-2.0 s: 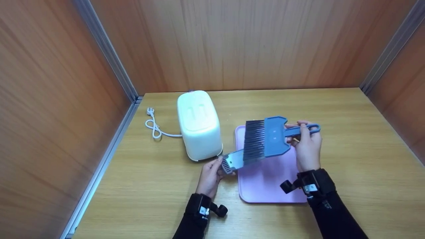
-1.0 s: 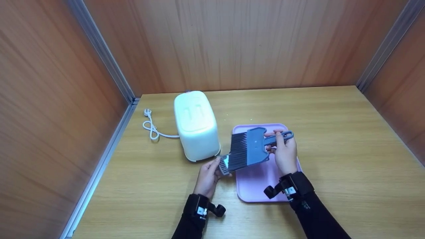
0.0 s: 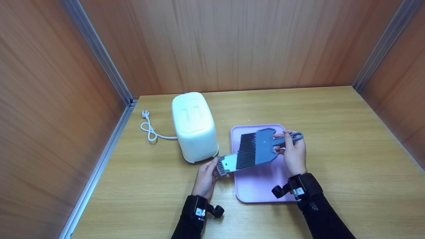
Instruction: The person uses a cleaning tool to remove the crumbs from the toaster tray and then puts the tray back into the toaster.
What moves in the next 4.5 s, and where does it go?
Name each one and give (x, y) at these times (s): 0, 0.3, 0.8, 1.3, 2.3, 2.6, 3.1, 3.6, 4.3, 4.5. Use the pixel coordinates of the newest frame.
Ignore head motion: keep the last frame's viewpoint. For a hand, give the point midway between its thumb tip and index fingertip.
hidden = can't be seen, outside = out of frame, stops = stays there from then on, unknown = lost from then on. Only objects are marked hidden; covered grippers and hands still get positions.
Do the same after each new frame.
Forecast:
blue hand brush with black bristles: (265, 146) (269, 146) (275, 145) (281, 145) (288, 147) (291, 148) (295, 147) (302, 144) (268, 141) (258, 144)
right hand: (283, 132) (288, 132) (295, 133) (301, 133) (309, 136) (312, 138) (317, 138) (327, 135) (291, 128) (278, 129)

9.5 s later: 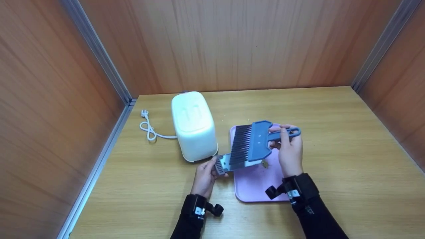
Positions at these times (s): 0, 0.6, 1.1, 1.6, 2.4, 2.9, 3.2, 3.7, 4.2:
blue hand brush with black bristles: (258, 141) (253, 146) (262, 143) (271, 142) (280, 144) (283, 146) (285, 147) (290, 146) (289, 137)
metal toaster crumb tray: (230, 163) (224, 163) (233, 162) (237, 160) stops
right hand: (280, 128) (272, 132) (279, 129) (287, 129) (296, 131) (299, 132) (300, 132) (306, 130) (312, 125)

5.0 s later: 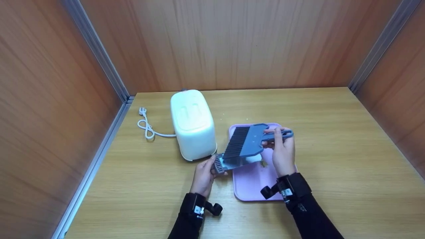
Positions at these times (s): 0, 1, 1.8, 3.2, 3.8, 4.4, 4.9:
blue hand brush with black bristles: (253, 140) (263, 142) (276, 141) (283, 147) (275, 139) (252, 141) (250, 147)
metal toaster crumb tray: (235, 163) (233, 162) (236, 159) (237, 159) (236, 159) (229, 164) (222, 163)
right hand: (274, 130) (280, 131) (291, 128) (299, 128) (298, 127) (273, 133) (270, 138)

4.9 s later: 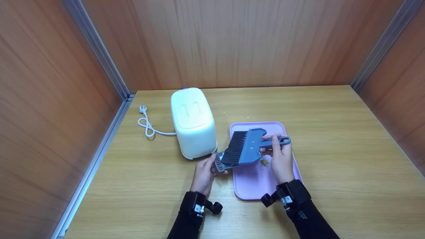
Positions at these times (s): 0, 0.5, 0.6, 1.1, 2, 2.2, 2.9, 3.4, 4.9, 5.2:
blue hand brush with black bristles: (251, 146) (258, 146) (261, 145) (268, 143) (276, 139) (276, 139) (284, 135) (267, 137) (263, 145) (267, 142)
metal toaster crumb tray: (222, 162) (228, 160) (230, 159) (236, 159) (237, 158) (237, 158) (238, 158) (236, 159) (232, 159) (236, 159)
right hand: (271, 136) (277, 135) (279, 134) (286, 131) (287, 124) (287, 124) (298, 121) (289, 129) (281, 133) (285, 127)

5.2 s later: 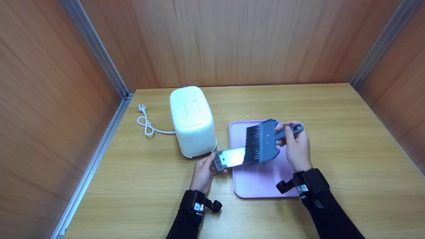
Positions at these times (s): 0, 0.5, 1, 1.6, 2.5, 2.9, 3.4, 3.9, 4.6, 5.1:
blue hand brush with black bristles: (267, 141) (276, 138) (271, 137) (269, 139) (272, 132) (278, 131) (278, 136) (273, 138) (297, 138) (310, 139)
right hand: (284, 125) (289, 122) (279, 123) (275, 128) (291, 123) (292, 123) (288, 125) (279, 125) (319, 126) (339, 135)

